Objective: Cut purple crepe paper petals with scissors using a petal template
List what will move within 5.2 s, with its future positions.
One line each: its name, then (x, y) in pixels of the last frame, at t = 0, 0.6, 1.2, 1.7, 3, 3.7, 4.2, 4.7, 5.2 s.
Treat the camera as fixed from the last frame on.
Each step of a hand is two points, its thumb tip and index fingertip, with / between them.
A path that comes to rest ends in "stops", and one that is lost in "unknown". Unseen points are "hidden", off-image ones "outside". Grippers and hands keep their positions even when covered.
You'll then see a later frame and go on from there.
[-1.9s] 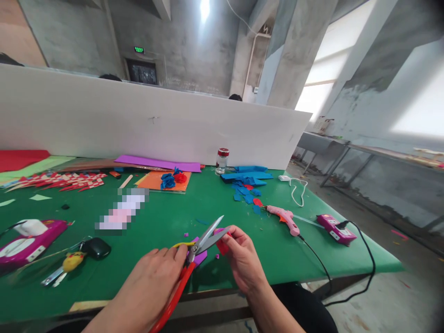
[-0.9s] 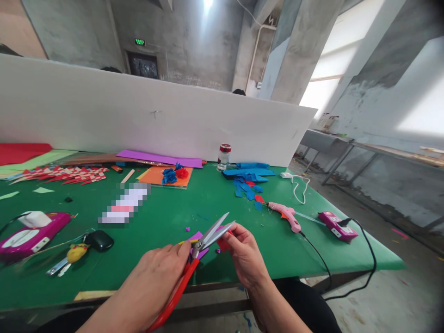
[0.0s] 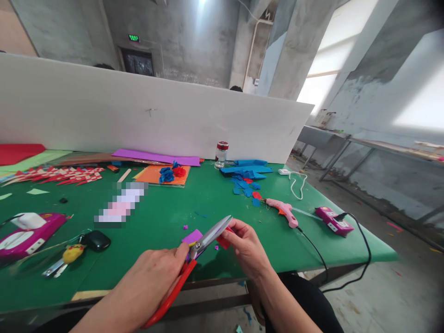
red petal template: (223, 240) (224, 238) (224, 238) (224, 239) (225, 250) stops
left hand: (170, 269)/(187, 260) (179, 259)/(192, 250) (179, 262)/(192, 255) (177, 263)/(192, 255) (180, 265)/(190, 259) (182, 267)/(187, 268) stops
right hand: (222, 230)/(223, 234) (225, 226)/(227, 229) (225, 226)/(226, 229) (225, 227)/(226, 230) (223, 245)/(223, 243) stops

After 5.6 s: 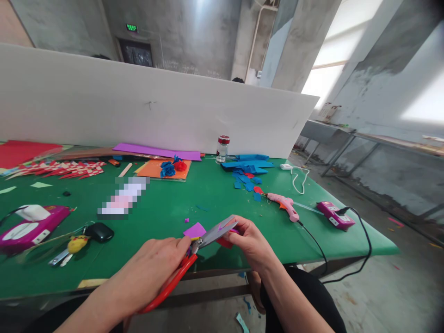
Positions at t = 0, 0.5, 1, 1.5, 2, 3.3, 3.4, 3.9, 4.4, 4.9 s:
scissors with red and yellow handles: (195, 245) (196, 229) (188, 213) (189, 213) (181, 214) (181, 211) (179, 208) (168, 223) (193, 282) (194, 272)
red petal template: (225, 240) (222, 229) (202, 241) (204, 236) (199, 233) (196, 228) (191, 225) (184, 232) stops
stack of purple crepe paper petals: (225, 227) (225, 221) (202, 230) hidden hidden (205, 223) (208, 222) (225, 208) (232, 210) (227, 206)
left hand: (179, 256)/(188, 259) (193, 240)/(190, 238) (206, 234)/(193, 227) (205, 234)/(195, 226) (201, 231)/(191, 221) (191, 231)/(182, 224) (187, 229)/(178, 223) (176, 247)/(180, 247) outside/(180, 303) (184, 322)/outside
right hand: (222, 235)/(223, 235) (222, 223)/(224, 226) (204, 231)/(205, 235) (210, 225)/(210, 231) (214, 219)/(201, 230) (207, 227)/(208, 232) (210, 225)/(212, 229) (227, 213)/(229, 213) (231, 215)/(231, 210) (225, 209)/(228, 211)

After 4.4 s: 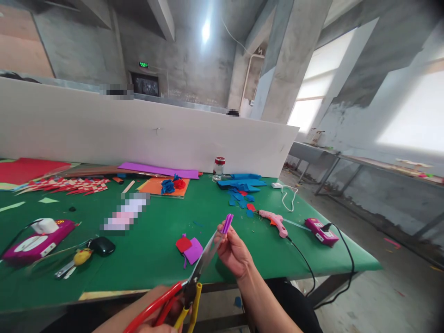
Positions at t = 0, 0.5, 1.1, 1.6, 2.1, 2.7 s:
scissors with red and yellow handles: (191, 289) (193, 279) (193, 277) (194, 276) (194, 272) (194, 272)
stack of purple crepe paper petals: (227, 224) (222, 221) (221, 222) (221, 221) (219, 222) (217, 223)
left hand: outside/(179, 309) (183, 322)/outside (184, 318)/outside (189, 316)/outside (189, 314)/outside (191, 311)/(183, 332)

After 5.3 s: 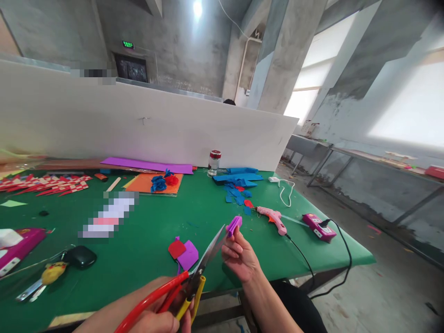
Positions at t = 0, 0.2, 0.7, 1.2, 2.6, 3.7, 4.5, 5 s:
scissors with red and yellow handles: (193, 282) (193, 282) (193, 280) hidden (196, 279) (179, 236) (173, 231) (173, 229)
stack of purple crepe paper petals: (234, 226) (233, 226) (231, 225) (231, 226) (233, 224) (191, 251) stops
left hand: (183, 328)/outside (183, 326)/(191, 332) (186, 317)/(194, 329) unknown
right hand: (235, 228)/(234, 233) (235, 228)/(233, 232) (230, 229)/(233, 235) (229, 229)/(232, 235) (232, 225)/(234, 232) (193, 254)/(190, 258) (200, 247)/(198, 255) (200, 247)/(200, 255)

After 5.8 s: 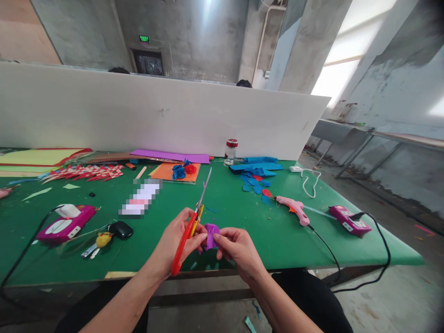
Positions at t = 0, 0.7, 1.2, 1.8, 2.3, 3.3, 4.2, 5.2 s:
scissors with red and yellow handles: (197, 212) (186, 204) (178, 202) (234, 190) (231, 216) (241, 239) stops
stack of purple crepe paper petals: (212, 235) (220, 226) (226, 221) (254, 206) (262, 207) (263, 207) (262, 207) (258, 208)
single purple crepe paper petal: (208, 236) (199, 226) (194, 226) (217, 209) (229, 200) stops
left hand: (210, 233)/(199, 226) (196, 224)/(186, 216) (192, 224)/(187, 212) (230, 197)/(227, 193) (230, 237)/(239, 240) (236, 264)/(236, 281) (235, 265)/(235, 281) (246, 250)/(232, 283)
right hand: (212, 233)/(210, 243) (224, 226)/(224, 231) (230, 222)/(228, 223) (258, 204)/(256, 208) (263, 205)/(264, 211) (264, 206)/(264, 211) (263, 206)/(264, 213) (261, 208)/(258, 213)

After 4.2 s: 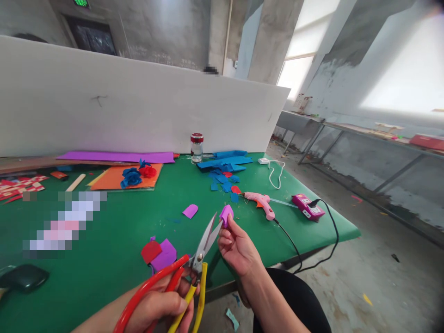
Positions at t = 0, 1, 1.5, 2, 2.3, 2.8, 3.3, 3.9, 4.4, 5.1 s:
scissors with red and yellow handles: (197, 264) (197, 263) (198, 262) (200, 264) (200, 263) (198, 261) (176, 243) (155, 224) (154, 224) (161, 223)
stack of purple crepe paper petals: (226, 216) (221, 219) (221, 218) (220, 219) (218, 219) (215, 221) (207, 228) (170, 252) (169, 251) (175, 251)
left hand: (187, 308)/(185, 332) (201, 284)/outside (199, 293)/outside (199, 298)/outside (201, 297)/(214, 329) (201, 285)/outside (191, 265)/(186, 272) (167, 249)/(157, 243) (170, 239)/(164, 240) (176, 250)/(164, 240)
right hand: (227, 215)/(229, 221) (223, 219)/(222, 223) (224, 218)/(222, 224) (223, 218)/(221, 226) (220, 220)/(218, 229) (217, 223)/(217, 233) (211, 226)/(211, 237) (168, 262)/(180, 246) (167, 258)/(170, 255) (173, 250)/(178, 246)

